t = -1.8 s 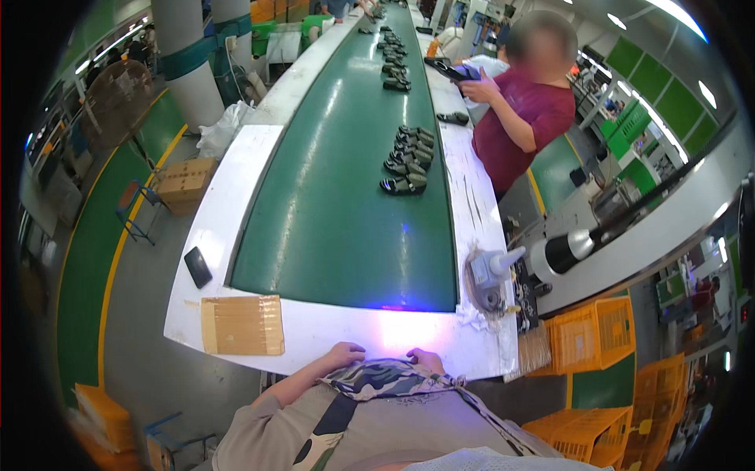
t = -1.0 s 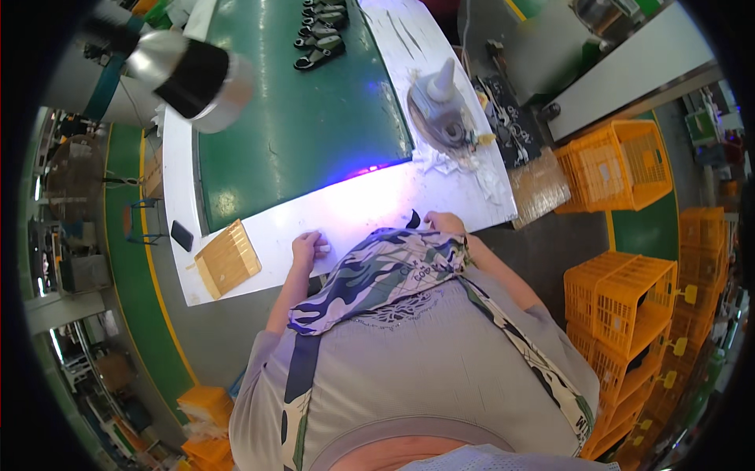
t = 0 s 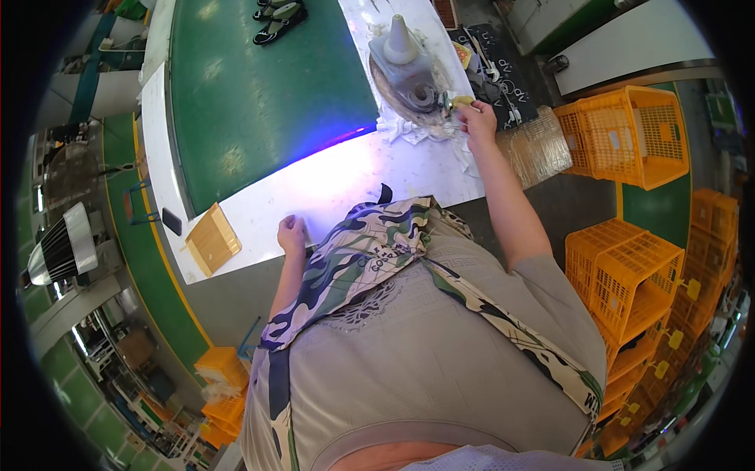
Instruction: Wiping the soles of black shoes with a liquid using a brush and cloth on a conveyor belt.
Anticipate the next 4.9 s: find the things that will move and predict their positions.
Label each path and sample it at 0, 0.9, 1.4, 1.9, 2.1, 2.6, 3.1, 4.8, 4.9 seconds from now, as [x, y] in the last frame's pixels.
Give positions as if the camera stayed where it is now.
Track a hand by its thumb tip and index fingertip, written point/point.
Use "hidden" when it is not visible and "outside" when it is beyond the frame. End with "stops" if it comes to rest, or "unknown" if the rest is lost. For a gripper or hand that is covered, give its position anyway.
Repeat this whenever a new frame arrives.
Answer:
small brush with white cloth tip: [458, 102] [456, 106] [506, 159] [500, 217] [468, 207] [417, 184] stops
left hand: [299, 218]/[293, 216] [310, 217]/[300, 216] [307, 208]/[301, 215] [308, 202]/[306, 208] [306, 203]/[304, 208] [312, 202]/[310, 209] stops
right hand: [459, 104]/[469, 103] [456, 102]/[461, 104] [522, 159]/[516, 157] [513, 213]/[513, 211] [482, 204]/[483, 202] [436, 175]/[439, 179] [434, 169]/[432, 174] stops

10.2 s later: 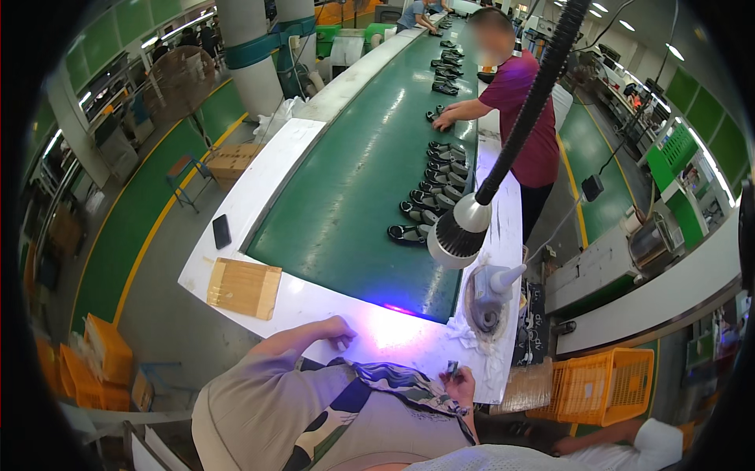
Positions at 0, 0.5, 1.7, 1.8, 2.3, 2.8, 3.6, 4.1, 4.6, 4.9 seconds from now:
small brush with white cloth tip: [452, 371] [456, 368] [480, 358] [485, 352] [492, 322] [486, 318] [489, 330] [489, 331] [494, 327] [500, 327]
glossy black shoe on green last: [412, 235] [412, 235] [412, 235] [412, 235] [412, 235] [412, 235] [412, 235] [435, 246] [463, 250] [470, 292]
left hand: [356, 335]/[351, 340] [358, 335]/[353, 341] [353, 333]/[348, 338] [352, 334]/[347, 339] [350, 331]/[344, 337] [348, 332]/[342, 338] [418, 240]/[406, 255] [408, 265]/[408, 263] [412, 277]/[413, 265] [406, 287]/[408, 275]
right hand: [462, 369]/[461, 371] [467, 365]/[461, 368] [489, 357]/[486, 361] [494, 351]/[493, 354] [494, 324]/[498, 323] [490, 320]/[491, 319] [494, 336]/[494, 330] [493, 337]/[495, 333] [494, 330]/[499, 329] [499, 326]/[505, 324]

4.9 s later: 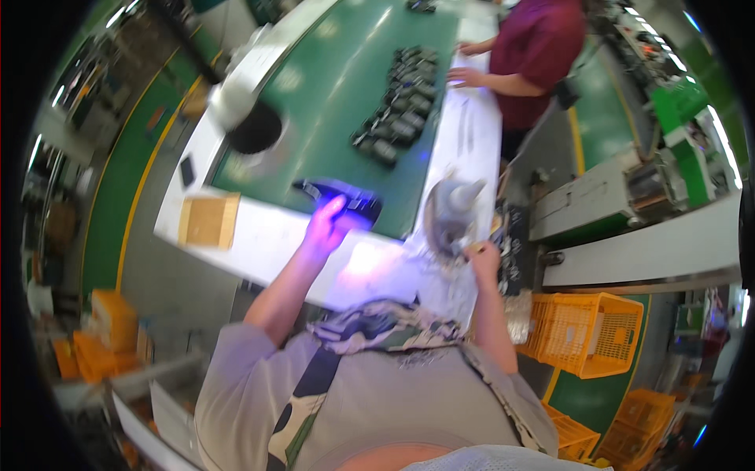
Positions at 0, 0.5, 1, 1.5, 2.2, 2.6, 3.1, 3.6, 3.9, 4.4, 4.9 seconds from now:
small brush with white cloth tip: [467, 251] [403, 192] [337, 193] [273, 229] [217, 264] [235, 261] [250, 243] [253, 257] [274, 254] [338, 232] [361, 228]
glossy black shoe on green last: [340, 203] [319, 256] [305, 273] [246, 283] [209, 313] [230, 313] [259, 312] [256, 324] [259, 309] [306, 259] [323, 244]
left hand: [342, 201]/[347, 189] [334, 234]/[317, 211] [313, 246]/[298, 227] [263, 264]/[249, 243] [231, 306]/[215, 288] [247, 313]/[230, 288] [279, 326]/[266, 300] [268, 323]/[266, 294] [264, 297]/[270, 274] [303, 232]/[316, 229] [310, 216]/[330, 218]
right hand: [466, 250]/[473, 247] [404, 196]/[410, 191] [340, 194]/[344, 184] [272, 230]/[277, 217] [218, 265]/[218, 253] [236, 262]/[236, 247] [252, 247]/[257, 237] [256, 261]/[259, 249] [277, 258]/[281, 246] [339, 239]/[346, 225] [364, 234]/[374, 226]

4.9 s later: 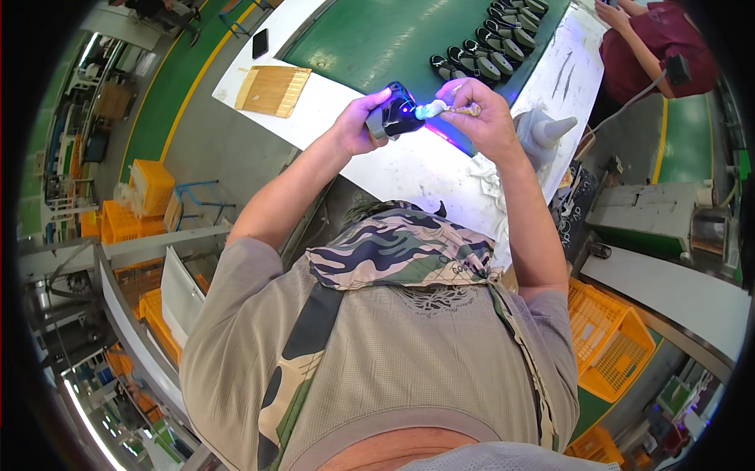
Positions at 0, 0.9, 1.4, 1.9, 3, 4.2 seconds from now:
small brush with white cloth tip: [444, 108] [358, 137] [377, 134] [429, 139] [495, 110] [418, 53]
glossy black shoe on green last: [396, 113] [118, 255] [171, 394] hidden hidden hidden
glossy black shoe on green last: [449, 71] [449, 71] [449, 71] [449, 71] [407, 79] [382, 72]
left hand: [387, 90]/[407, 100] [103, 269]/[108, 253] [153, 395]/[159, 396] [156, 182]/[158, 180] [403, 72]/[408, 60] [373, 67]/[379, 47]
right hand: [444, 116]/[459, 110] [361, 139]/[364, 128] [382, 137]/[387, 127] [419, 141]/[429, 134] [494, 112]/[503, 114] [419, 56]/[430, 52]

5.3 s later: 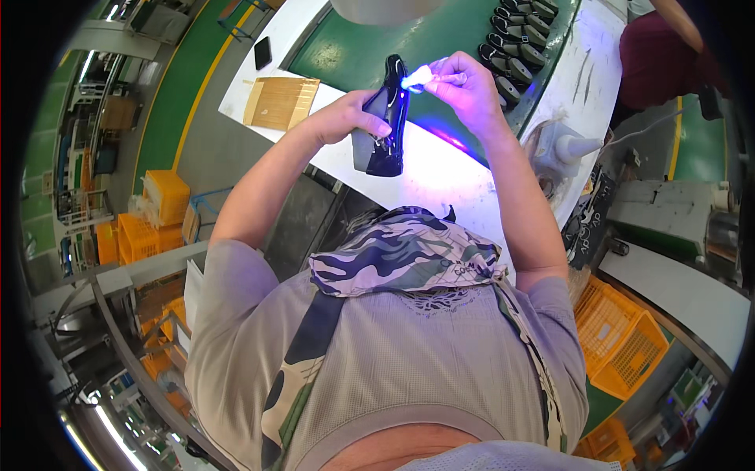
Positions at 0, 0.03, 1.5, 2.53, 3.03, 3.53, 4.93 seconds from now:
small brush with white cloth tip: [428, 78] [426, 81] [412, 151] [384, 152] [456, 158] [539, 207] [413, 74]
glossy black shoe on green last: [385, 120] [382, 120] [329, 175] [145, 403] hidden hidden hidden
glossy black shoe on green last: [498, 94] [498, 94] [498, 94] [498, 94] [498, 94] [474, 103] [339, 132]
left hand: [388, 133]/[397, 111] [387, 131]/[396, 112] [311, 164]/[330, 146] [128, 411]/[126, 405] [172, 170]/[178, 167] [482, 98]/[473, 108] [373, 107]/[370, 88]
right hand: [429, 84]/[443, 79] [427, 87]/[440, 82] [414, 154]/[417, 141] [384, 157]/[385, 146] [448, 156]/[458, 151] [533, 206]/[542, 211] [417, 77]/[428, 69]

